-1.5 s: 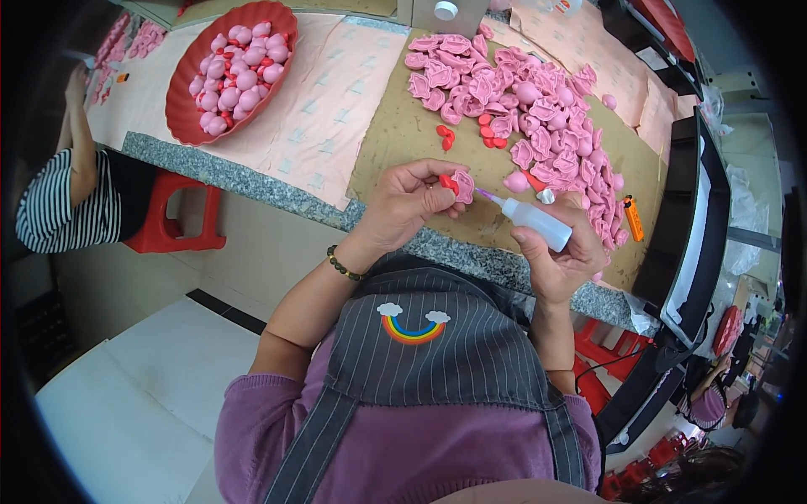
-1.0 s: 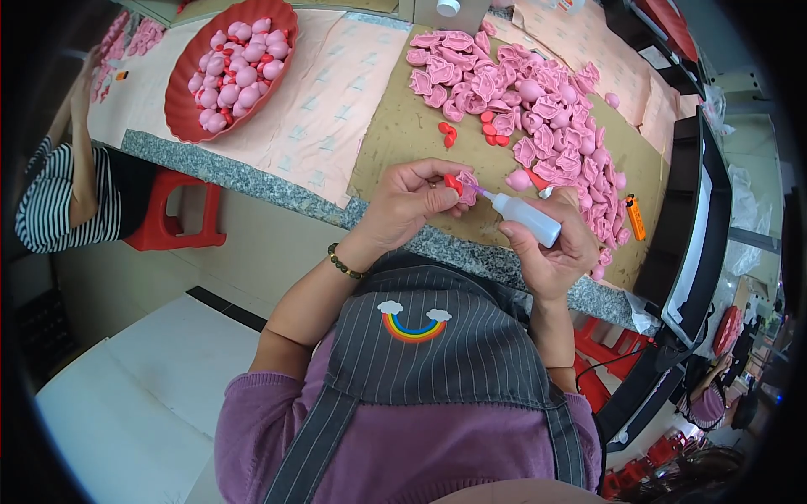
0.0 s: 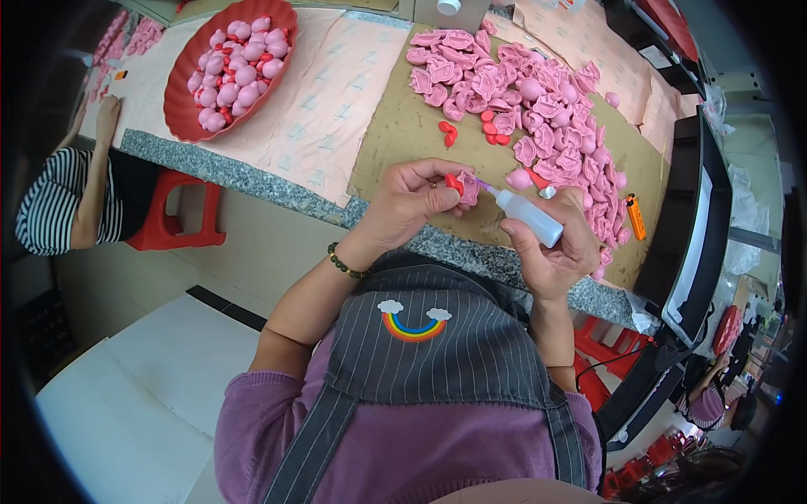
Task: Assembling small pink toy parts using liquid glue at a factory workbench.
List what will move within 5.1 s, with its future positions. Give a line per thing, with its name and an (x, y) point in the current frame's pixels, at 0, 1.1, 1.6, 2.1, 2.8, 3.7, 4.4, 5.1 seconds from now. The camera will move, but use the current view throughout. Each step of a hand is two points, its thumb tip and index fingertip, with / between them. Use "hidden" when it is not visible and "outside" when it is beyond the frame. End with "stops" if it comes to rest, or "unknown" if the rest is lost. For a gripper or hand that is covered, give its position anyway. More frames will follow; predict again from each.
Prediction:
pink toy shell half with red feet: (464, 188) (464, 185) (458, 178) (456, 173) (458, 172) (458, 172) (457, 170) (459, 177)
left hand: (451, 195)/(469, 169) (452, 196)/(467, 165) (448, 189)/(462, 157) stops

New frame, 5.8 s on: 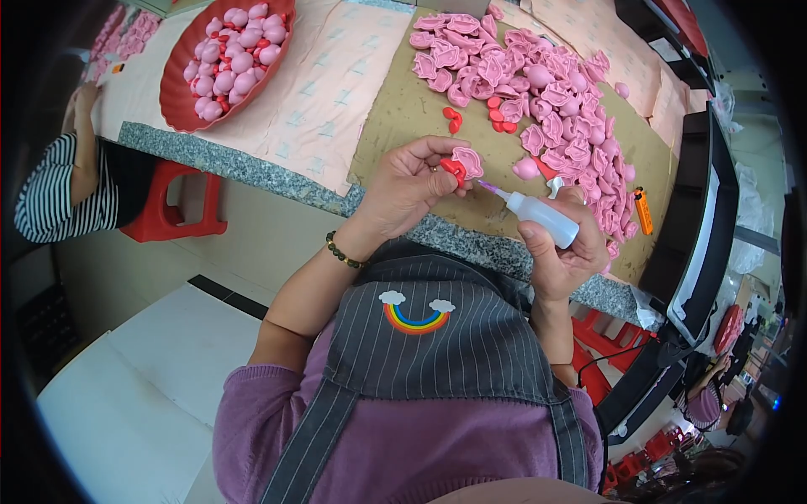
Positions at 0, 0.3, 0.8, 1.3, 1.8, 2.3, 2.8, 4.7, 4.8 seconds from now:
translucent glue bottle with purple nozzle: (541, 217) (537, 217) (548, 216) (535, 209) (554, 213) (596, 210) (667, 182) (555, 219) (556, 220)
pink toy shell half with red feet: (464, 164) (464, 165) (466, 165) (469, 172) (466, 169) (460, 170) (460, 167) (489, 179) (490, 180)
left hand: (450, 180)/(464, 143) (451, 179)/(463, 143) (453, 180)/(466, 145) (457, 186)/(472, 150) (458, 186)/(472, 153) (448, 179)/(462, 154) (448, 177)/(461, 150) (473, 183)/(494, 158) (475, 185)/(494, 159)
right hand: (521, 225)/(541, 205) (517, 225)/(537, 206) (526, 221)/(548, 204) (513, 215)/(536, 200) (551, 230)/(557, 197) (579, 210)/(597, 200) (643, 165)/(650, 159) (514, 209)/(528, 178) (515, 208)/(530, 178)

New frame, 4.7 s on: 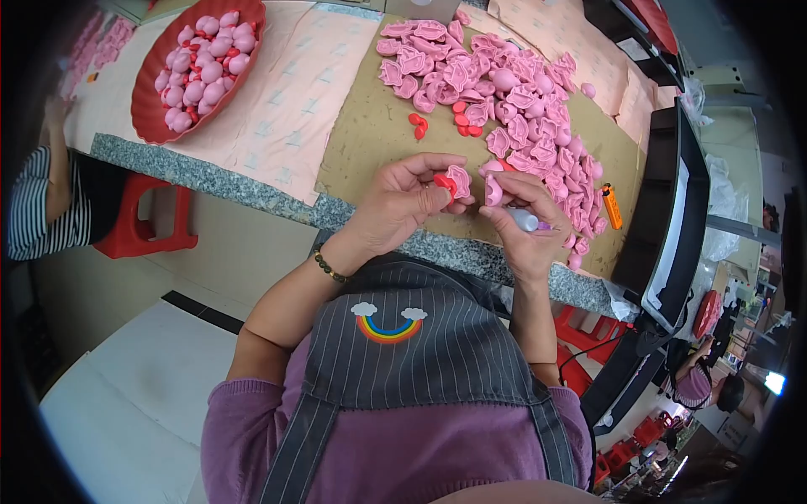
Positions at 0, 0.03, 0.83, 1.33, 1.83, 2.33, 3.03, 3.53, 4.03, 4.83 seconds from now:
translucent glue bottle with purple nozzle: (523, 219) (525, 220) (512, 224) (512, 224) (510, 226) (514, 232) (493, 228) (493, 234) (490, 227) (485, 232)
pink toy shell half with red feet: (455, 183) (457, 183) (465, 199) (466, 200) (463, 202) (464, 205) (458, 206) (459, 213) (456, 204) (442, 208)
plain pink toy shell half: (493, 190) (493, 191) (478, 201) (477, 203) (476, 204) (475, 206) (470, 209) (471, 215) (468, 205) (460, 211)
left hand: (440, 187)/(461, 161) (442, 189)/(461, 162) (458, 211)/(468, 182) (460, 216)/(470, 183) (460, 219)/(470, 186) (462, 219)/(470, 188) (453, 213)/(463, 187) (456, 219)/(460, 200) (455, 210)/(457, 193) (445, 219)/(449, 194)
right hand: (482, 211)/(494, 180) (482, 210)/(497, 180) (474, 214)/(486, 192) (474, 217)/(484, 194) (473, 217)/(483, 196) (474, 218)/(480, 198) (456, 215)/(474, 187) (453, 223)/(471, 193) (446, 223)/(469, 184) (442, 227)/(463, 189)

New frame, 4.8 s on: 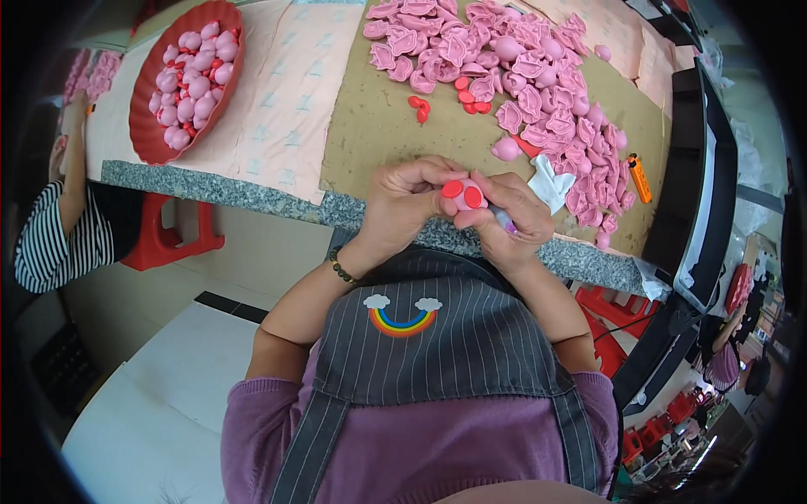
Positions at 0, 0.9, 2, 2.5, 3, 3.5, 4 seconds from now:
translucent glue bottle with purple nozzle: (502, 218) (528, 226) (533, 200) stops
pink toy shell half with red feet: (454, 195) (475, 179) (475, 184) (474, 184) (474, 184) (474, 182) (481, 178)
plain pink toy shell half: (473, 197) (487, 183) (483, 192) (483, 192) (483, 193) (483, 191) (486, 186)
left hand: (457, 207)/(460, 179) (464, 186)/(469, 170) (466, 189)/(469, 149) (464, 192)/(465, 147) (470, 193)/(464, 148) (470, 191)/(465, 145) (485, 190)/(493, 155)
right hand: (455, 216)/(474, 173) (490, 202)/(499, 171) (493, 192)/(487, 186) unknown

